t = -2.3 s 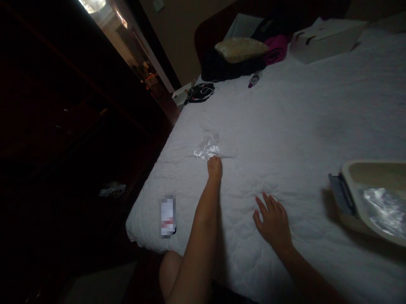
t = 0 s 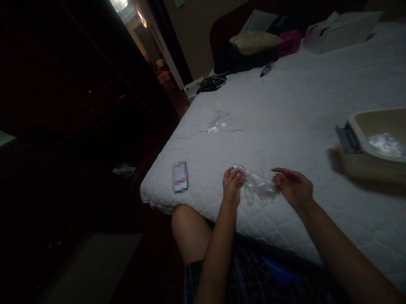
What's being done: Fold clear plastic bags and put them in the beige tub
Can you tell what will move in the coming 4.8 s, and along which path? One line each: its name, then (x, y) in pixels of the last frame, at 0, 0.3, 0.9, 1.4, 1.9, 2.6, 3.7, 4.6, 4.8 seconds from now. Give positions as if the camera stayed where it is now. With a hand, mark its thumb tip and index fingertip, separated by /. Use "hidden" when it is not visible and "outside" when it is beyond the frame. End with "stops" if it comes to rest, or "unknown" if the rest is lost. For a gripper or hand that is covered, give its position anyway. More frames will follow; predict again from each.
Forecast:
clear plastic bag: (256, 185) (256, 186) (265, 176) (261, 181) (262, 186) (249, 178) (274, 191) (260, 185) (260, 190)
left hand: (241, 174)/(232, 168) (241, 181)/(237, 165) (243, 174)/(244, 169) (251, 178)/(249, 171) (246, 178)/(240, 168) (232, 173)/(227, 169) (263, 183)/(262, 187) (238, 174)/(237, 174) (244, 175)/(242, 175)
right hand: (289, 169)/(275, 172) (276, 170)/(267, 164) (268, 175)/(268, 173) (262, 185)/(263, 171) (279, 174)/(279, 165) (275, 170)/(270, 172) (278, 179)/(273, 174) (291, 169)/(268, 173) (291, 171)/(268, 174)

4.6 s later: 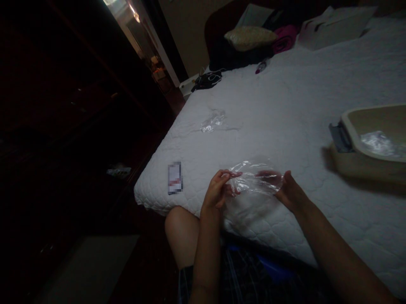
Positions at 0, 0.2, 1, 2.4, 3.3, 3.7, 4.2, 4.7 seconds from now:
clear plastic bag: (252, 186) (253, 191) (272, 161) (264, 179) (266, 180) (267, 180) (264, 182) (270, 181)
left hand: (231, 175)/(230, 174) (237, 175)/(235, 176) (238, 151)/(243, 143) (253, 177)/(252, 162) (246, 176)/(248, 165) (245, 183)/(247, 173) (236, 191)/(241, 182) (237, 190)/(242, 187)
right hand: (285, 168)/(262, 173) (284, 171)/(262, 174) (307, 148)/(298, 134) (267, 178)/(264, 159) unknown

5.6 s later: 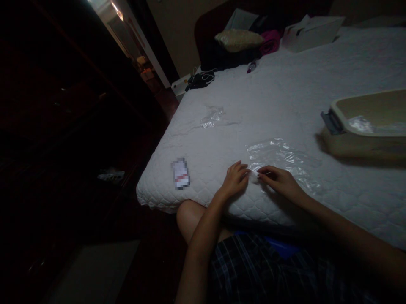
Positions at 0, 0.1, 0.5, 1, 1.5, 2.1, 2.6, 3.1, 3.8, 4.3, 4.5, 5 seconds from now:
left hand: (248, 177)/(251, 172) (249, 176)/(251, 172) (251, 173)/(249, 171) (253, 174)/(250, 171) (258, 178)/(256, 180) (259, 183)/(261, 181) stops
right hand: (259, 175)/(257, 174) (260, 173)/(259, 171) (267, 168)/(266, 162) (268, 170)/(264, 169) (268, 171)/(266, 172) (275, 202)/(266, 197) (277, 200)/(266, 201) (276, 201)/(268, 202) (271, 166)/(266, 165) (265, 163)/(264, 163) (265, 163)/(265, 166) (268, 162)/(265, 163)

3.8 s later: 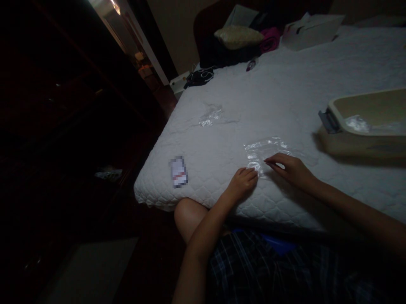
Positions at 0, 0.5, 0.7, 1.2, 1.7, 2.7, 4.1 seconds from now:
left hand: (256, 181)/(258, 178) (256, 182)/(257, 179) (256, 182)/(258, 178) (258, 183)/(260, 179) (262, 183)/(266, 178) (267, 186)/(272, 182) (267, 188)/(271, 184)

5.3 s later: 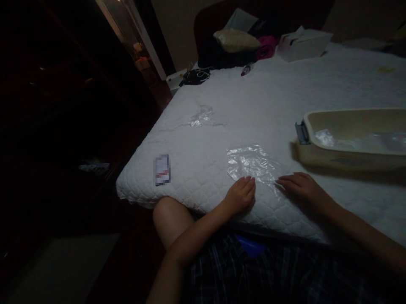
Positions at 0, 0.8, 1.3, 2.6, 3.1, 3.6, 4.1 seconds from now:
left hand: (253, 196)/(256, 186) (258, 198)/(258, 185) (258, 198)/(258, 185) (258, 199)/(257, 184) (258, 198)/(259, 187) (287, 179)/(285, 176) (294, 176)/(289, 176)
right hand: (285, 189)/(276, 184) (275, 181)/(269, 178) (261, 170)/(257, 167) (254, 172)/(247, 170) (285, 163)/(282, 159) (295, 161)/(293, 157) (296, 160)/(293, 157)

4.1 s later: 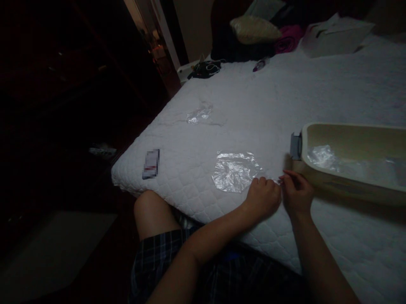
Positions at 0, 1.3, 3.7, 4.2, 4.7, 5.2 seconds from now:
left hand: (278, 192)/(274, 191) (268, 181)/(269, 181) (252, 182)/(252, 181) (253, 186)/(253, 187) (231, 173)/(237, 167) (215, 163)/(216, 166)

